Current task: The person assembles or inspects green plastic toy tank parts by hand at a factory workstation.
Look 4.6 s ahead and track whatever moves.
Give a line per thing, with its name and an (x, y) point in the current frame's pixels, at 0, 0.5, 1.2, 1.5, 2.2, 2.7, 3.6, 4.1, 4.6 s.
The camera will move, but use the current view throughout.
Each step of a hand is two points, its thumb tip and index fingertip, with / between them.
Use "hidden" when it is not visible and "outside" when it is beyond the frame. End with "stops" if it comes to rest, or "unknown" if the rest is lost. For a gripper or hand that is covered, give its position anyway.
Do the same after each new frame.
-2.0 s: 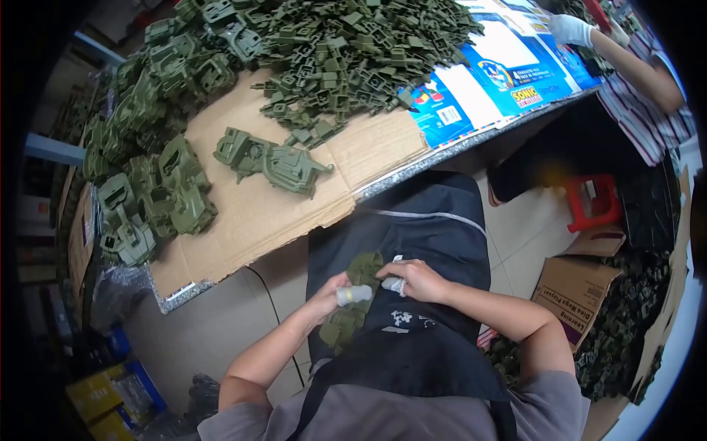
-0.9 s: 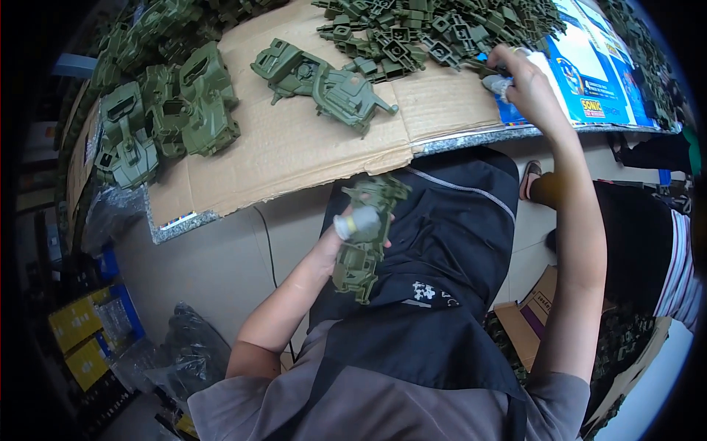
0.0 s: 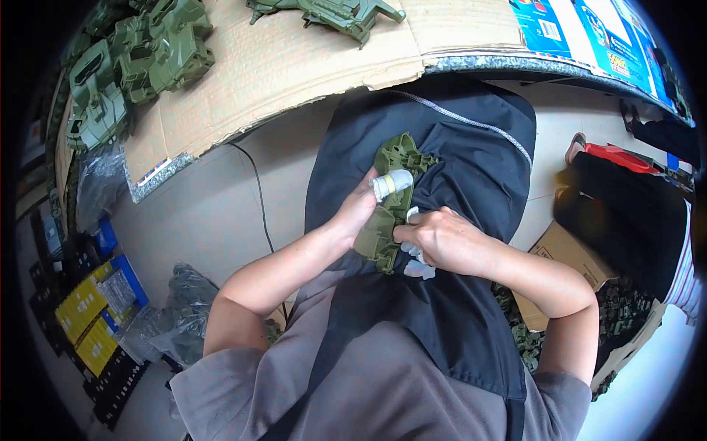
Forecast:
green toy tank lower hull: (389, 204) (391, 207) (251, 137) (281, 72) (302, 111) (385, 212) (351, 202) (389, 197) (413, 167)
green toy tank upper shell: (326, 11) (326, 11) outside outside (296, 80) (388, 203) (352, 193) (396, 191) (420, 160)
left hand: (391, 176)/(397, 164) (390, 178)/(398, 169) (196, 147)/(239, 109) (216, 69)/(248, 38) (275, 84)/(287, 59) (375, 227)/(406, 169) (341, 221)/(339, 159) (354, 209)/(359, 160) (384, 205)/(344, 105)
right hand: (424, 245)/(410, 240) (419, 247)/(408, 241) (347, 46)/outside (414, 21)/outside (387, 158)/(387, 75) (441, 223)/(419, 178) (373, 206)/(369, 151) (379, 210)/(347, 158) (422, 175)/(423, 101)

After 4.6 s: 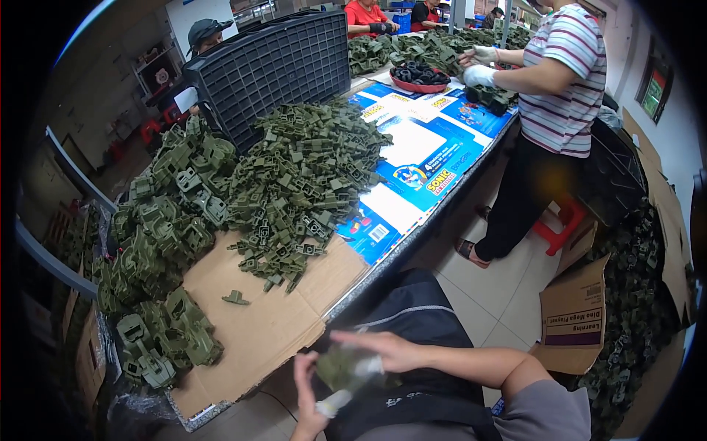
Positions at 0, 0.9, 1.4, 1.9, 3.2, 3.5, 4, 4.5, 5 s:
green toy tank lower hull: (351, 369) (378, 363) (411, 147) hidden hidden hidden hidden hidden hidden
green toy tank upper shell: (349, 365) (374, 356) (410, 143) hidden hidden hidden hidden hidden hidden
green toy tank upper shell: (193, 325) (193, 325) (193, 325) (191, 326) (286, 352) (225, 320) (241, 341) stops
green toy tank lower hull: hidden hidden hidden hidden (255, 391) (277, 404) (302, 398) (331, 389) (336, 389)
small green plastic axle piece: (235, 298) (235, 298) (235, 298) (235, 298) (235, 298) (240, 295) (248, 290) (345, 352) (348, 353)
left hand: (348, 396)/(301, 355) (356, 390)/(326, 348) (234, 359)/(190, 337) (226, 356)/(183, 338) (241, 394)/(265, 377) (263, 410)/(290, 391) (281, 392)/(298, 374) (346, 390)/(330, 347) (354, 389)/(337, 352)
right hand: (358, 371)/(334, 335) (420, 368)/(406, 323) (439, 154)/(428, 158) (417, 154)/(415, 134) (343, 360)/(285, 331) (253, 348)/(232, 296) (261, 302)/(246, 287) (374, 357)/(352, 352) (379, 351)/(352, 350)

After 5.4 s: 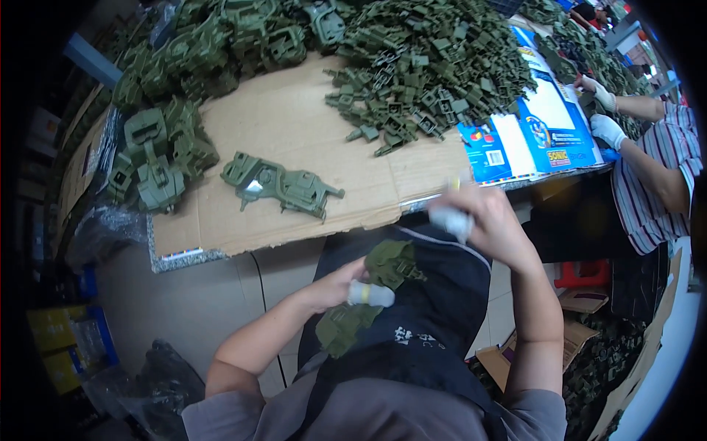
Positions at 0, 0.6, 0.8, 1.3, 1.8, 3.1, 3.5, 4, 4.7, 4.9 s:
green toy tank upper shell: (278, 186) (278, 186) (278, 186) (278, 186) (277, 190) (346, 291) (364, 317) (362, 305) (352, 300) (371, 303)
green toy tank lower hull: (367, 298) (375, 299) (376, 307) (375, 305) (263, 299) (343, 282) (363, 312) (361, 299) (351, 295) (371, 299)
small green plastic axle piece: (410, 271) (394, 262) (398, 268) (398, 270) hidden hidden hidden hidden hidden hidden
small green plastic axle piece: hidden (417, 221) (387, 332) (381, 328) hidden hidden hidden hidden hidden hidden
left hand: (381, 294)/(392, 258) (366, 278)/(388, 286) (369, 284)/(388, 288) (377, 285)/(380, 277) (245, 298)/(271, 270) (317, 309)/(282, 242) (358, 323)/(383, 288) (344, 320)/(348, 261) (353, 325)/(353, 272) (349, 321)/(356, 273)
right hand: (445, 220)/(430, 203) (442, 248)/(427, 227) (420, 337)/(398, 330) (405, 336)/(395, 332) (305, 220)/(287, 174) (399, 311)/(392, 262) (411, 325)/(386, 296) (405, 315)/(399, 288) (371, 313)/(355, 263) (376, 307)/(356, 256)

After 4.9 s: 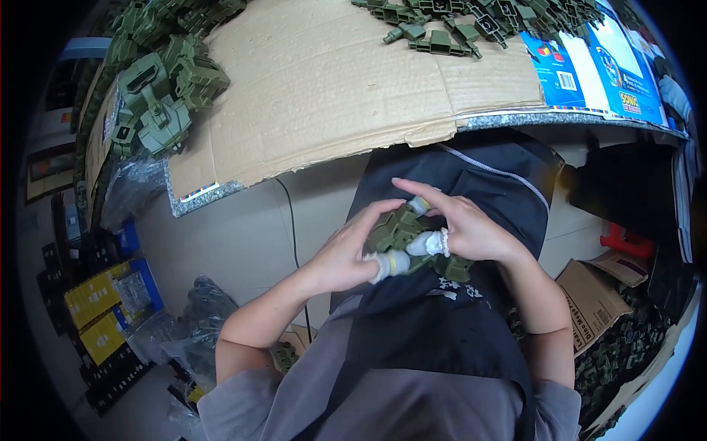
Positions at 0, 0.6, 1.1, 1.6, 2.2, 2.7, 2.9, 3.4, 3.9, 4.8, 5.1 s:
green toy tank upper shell: (414, 240) (418, 249) (446, 210) (520, 186) (633, 68) hidden hidden hidden hidden hidden hidden
green toy tank lower hull: (414, 234) (417, 242) (455, 212) (517, 204) (631, 72) hidden hidden hidden hidden hidden hidden
gray-green toy tank upper shell: (154, 103) (154, 103) (154, 103) (154, 103) (154, 103) (154, 103) (154, 103) (154, 103) (154, 103) (146, 76) (302, 102)
green toy tank lower hull: hidden hidden hidden hidden hidden hidden hidden hidden hidden (154, 79) (310, 117)
left hand: (387, 261)/(398, 203) (381, 255)/(390, 216) (436, 243)/(397, 156) (457, 246)/(445, 106) (434, 96)/(388, 38) (453, 134)/(418, 45) (440, 176)/(460, 91) (421, 100)/(328, 23) (361, 71)/(361, 35) (168, 73)/(151, 66) (333, 113)/(309, 73)
right hand: (420, 246)/(399, 182) (414, 235)/(383, 206) (463, 226)/(467, 155) (562, 242)/(609, 174) (650, 116)/(656, 110) (467, 145)/(462, 120) (443, 190)/(444, 177) (403, 153)/(441, 134) (400, 158)/(399, 136) (334, 154)/(296, 129) (384, 119)/(314, 35)

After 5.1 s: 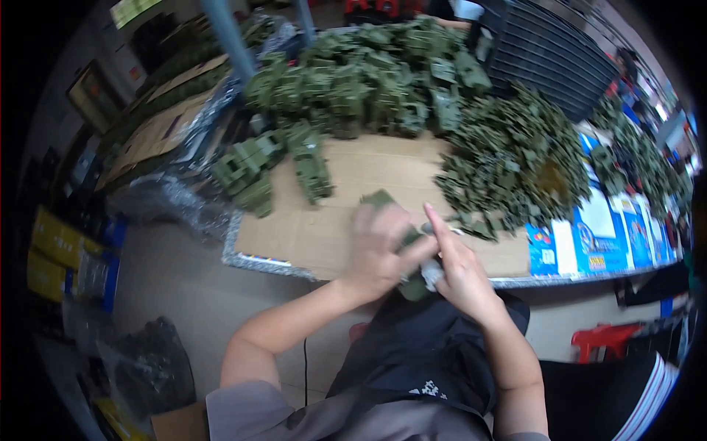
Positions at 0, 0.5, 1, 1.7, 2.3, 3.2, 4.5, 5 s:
gray-green toy tank upper shell: (398, 243) (398, 233) (404, 232) (398, 254) (398, 254) (398, 254) (389, 252) (383, 290)
green toy tank lower hull: (400, 254) (394, 246) (336, 276) (395, 351) (388, 357) (403, 343) (356, 341) (378, 301)
small green plastic axle piece: hidden hidden hidden (434, 341) (420, 341) (428, 319) hidden hidden
small green plastic axle piece: hidden hidden hidden hidden hidden (464, 301) (374, 376) hidden
left hand: (410, 256)/(416, 230) (411, 274)/(346, 219) (331, 276)/(319, 229) (403, 335)/(413, 319) (409, 353)/(413, 342) (400, 322)/(417, 328) (350, 330)/(362, 317) (388, 307)/(348, 268)
right hand: (437, 269)/(428, 209) (422, 277)/(437, 221) (431, 251)/(430, 220) (450, 362)/(444, 347) (436, 358)/(423, 346) (481, 314)/(481, 298) (412, 298)/(414, 257) (417, 349)/(429, 309)

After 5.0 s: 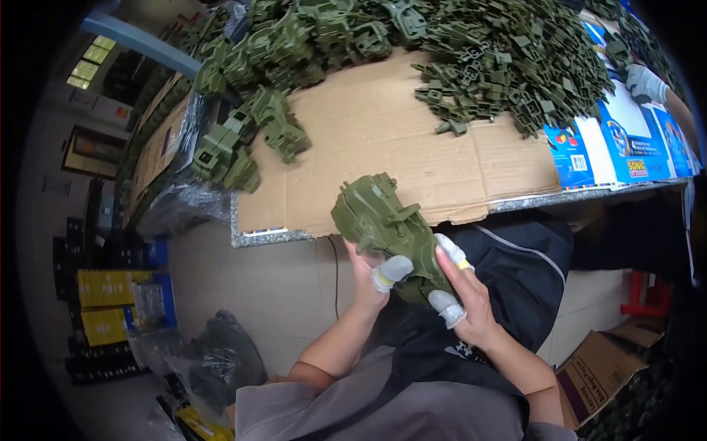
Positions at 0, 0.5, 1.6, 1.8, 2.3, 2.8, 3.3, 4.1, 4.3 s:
gray-green toy tank upper shell: (389, 234) (392, 242) (427, 308) (429, 312) (430, 308) (421, 293) (443, 299) (508, 261) (501, 261)
green toy tank lower hull: (381, 249) (390, 257) (430, 302) (432, 306) (432, 302) (422, 287) (445, 294) (510, 282) (502, 282)
left hand: (395, 253)/(350, 217) (378, 257)/(347, 216) (422, 317)/(451, 280) (421, 319)/(452, 280) (440, 312)/(452, 281) (418, 310)/(420, 261) (420, 306)/(442, 269) (449, 308)/(455, 207) (456, 290)/(457, 217)
right hand: (433, 299)/(437, 251) (443, 289)/(438, 250) (470, 320)/(455, 289) (474, 320)/(457, 292) (465, 310)/(454, 288) (442, 310)/(441, 261) (462, 300)/(437, 262) (536, 300)/(562, 244) (543, 303)/(563, 252)

